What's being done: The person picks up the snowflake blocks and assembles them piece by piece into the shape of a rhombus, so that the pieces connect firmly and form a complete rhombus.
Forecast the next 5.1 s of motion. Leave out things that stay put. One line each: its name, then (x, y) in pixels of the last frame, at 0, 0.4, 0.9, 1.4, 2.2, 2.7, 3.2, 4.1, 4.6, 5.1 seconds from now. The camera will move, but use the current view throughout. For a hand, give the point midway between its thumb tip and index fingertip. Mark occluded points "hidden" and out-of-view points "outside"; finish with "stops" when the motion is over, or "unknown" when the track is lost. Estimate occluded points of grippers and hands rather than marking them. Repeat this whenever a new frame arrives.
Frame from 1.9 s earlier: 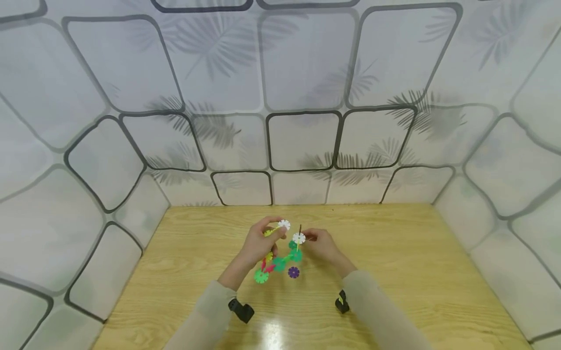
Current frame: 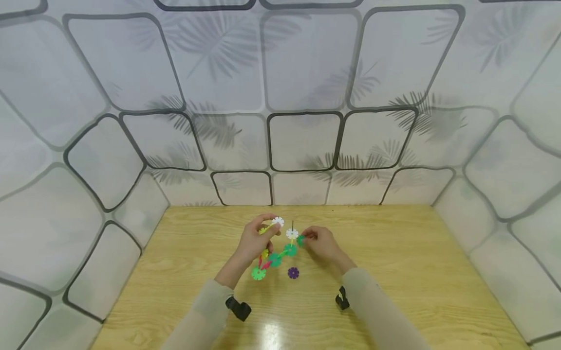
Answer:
multicolored snowflake block assembly: (275, 249) (278, 250) (282, 250) (284, 251) (285, 251) (286, 252) (287, 252) (289, 257) (292, 258) (288, 253)
green snowflake block: (301, 240) (303, 229) (304, 222) (303, 220) (301, 218) (301, 220) (300, 220) (295, 224) (296, 223) (290, 218)
left hand: (279, 221) (282, 221) (287, 222) (289, 222) (292, 222) (292, 223) (294, 224) (293, 228) (295, 227) (289, 222)
right hand: (302, 239) (305, 227) (306, 221) (304, 218) (302, 217) (302, 217) (299, 217) (295, 222) (296, 218) (304, 225)

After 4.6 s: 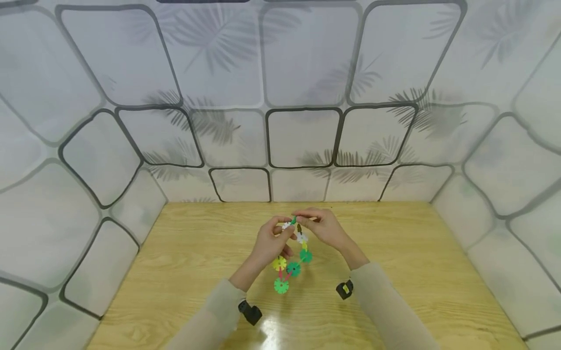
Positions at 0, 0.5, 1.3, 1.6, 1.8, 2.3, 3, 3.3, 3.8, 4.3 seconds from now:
multicolored snowflake block assembly: (290, 256) (287, 250) (278, 244) (276, 243) (275, 243) (276, 243) (277, 243) (278, 243) (279, 244) (281, 247)
green snowflake block: (295, 221) (288, 215) (277, 210) (274, 210) (273, 210) (274, 209) (275, 210) (276, 210) (279, 210) (282, 212)
purple snowflake block: (292, 270) (292, 270) (292, 270) (292, 270) (292, 270) (292, 270) (291, 271) (292, 271) (299, 253) (305, 223)
left hand: (294, 224) (288, 219) (277, 213) (274, 213) (274, 213) (274, 212) (276, 213) (276, 213) (279, 213) (282, 216)
right hand: (295, 216) (303, 223) (298, 247) (295, 254) (294, 258) (292, 262) (292, 267) (294, 268) (300, 251) (307, 220)

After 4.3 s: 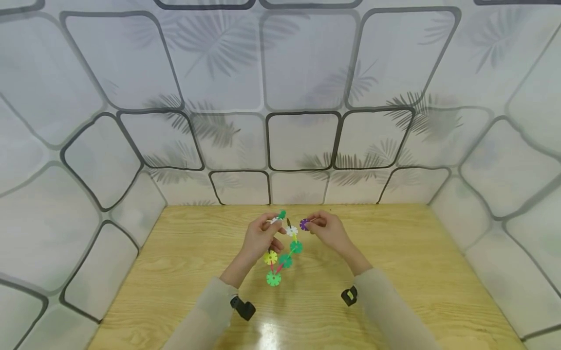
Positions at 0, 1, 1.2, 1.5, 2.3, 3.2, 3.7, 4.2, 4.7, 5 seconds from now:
multicolored snowflake block assembly: (281, 249) (287, 253) (287, 254) (288, 255) (291, 251) (289, 248) (289, 248) (291, 249) stops
green snowflake block: (282, 214) (289, 218) stops
purple snowflake block: (305, 225) (298, 212) stops
right hand: (306, 222) (299, 209) (299, 209) (298, 210) (301, 208) (294, 219) (295, 218) (298, 212) stops

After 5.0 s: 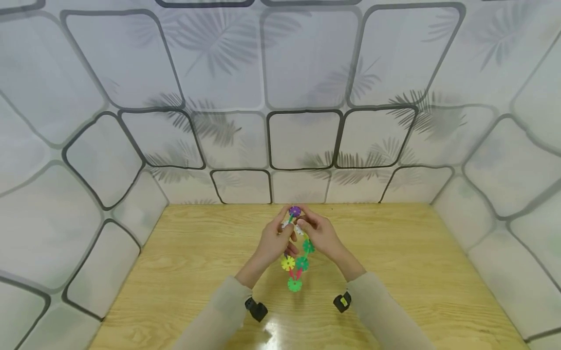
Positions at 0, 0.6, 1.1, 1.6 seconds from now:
purple snowflake block: (295, 211) (299, 214) (300, 219) (297, 223)
left hand: (292, 214) (295, 220) (295, 229) (293, 233)
right hand: (298, 212) (303, 214) (302, 219) (305, 227)

